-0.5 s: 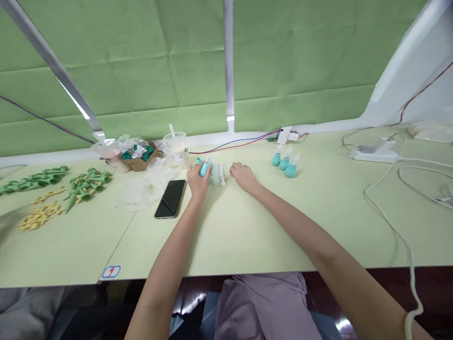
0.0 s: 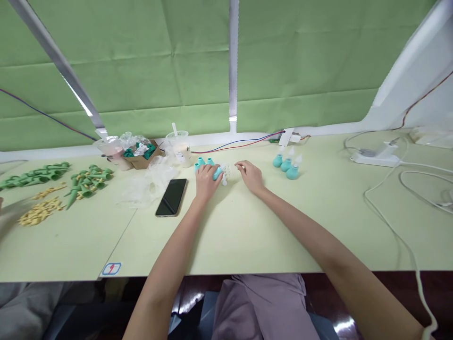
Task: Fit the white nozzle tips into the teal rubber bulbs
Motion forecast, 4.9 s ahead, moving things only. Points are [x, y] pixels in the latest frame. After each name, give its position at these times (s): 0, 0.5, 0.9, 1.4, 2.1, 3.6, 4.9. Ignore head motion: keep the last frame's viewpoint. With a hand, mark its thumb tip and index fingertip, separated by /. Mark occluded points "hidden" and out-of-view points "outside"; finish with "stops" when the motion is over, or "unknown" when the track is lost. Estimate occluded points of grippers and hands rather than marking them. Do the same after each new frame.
teal rubber bulb: [217, 173] [237, 183] [238, 183] [219, 170] [208, 176] stops
white nozzle tip: [237, 165] [245, 179] [244, 178] [256, 170] [217, 184] stops
clear plastic drink cup with straw: [178, 145] [178, 145] [178, 145] [178, 145] [178, 145] [178, 143] [189, 134]
left hand: [222, 172]/[220, 166] [239, 186]/[241, 175] [242, 184]/[235, 186] [222, 167]/[219, 166] [198, 169]/[194, 170] [188, 149]/[174, 148] [208, 151]/[211, 147]
right hand: [238, 165]/[234, 166] [244, 181]/[240, 175] [243, 181]/[242, 177] [253, 169]/[255, 163] [218, 187]/[211, 179] [252, 178]/[245, 178] [297, 163]/[296, 162]

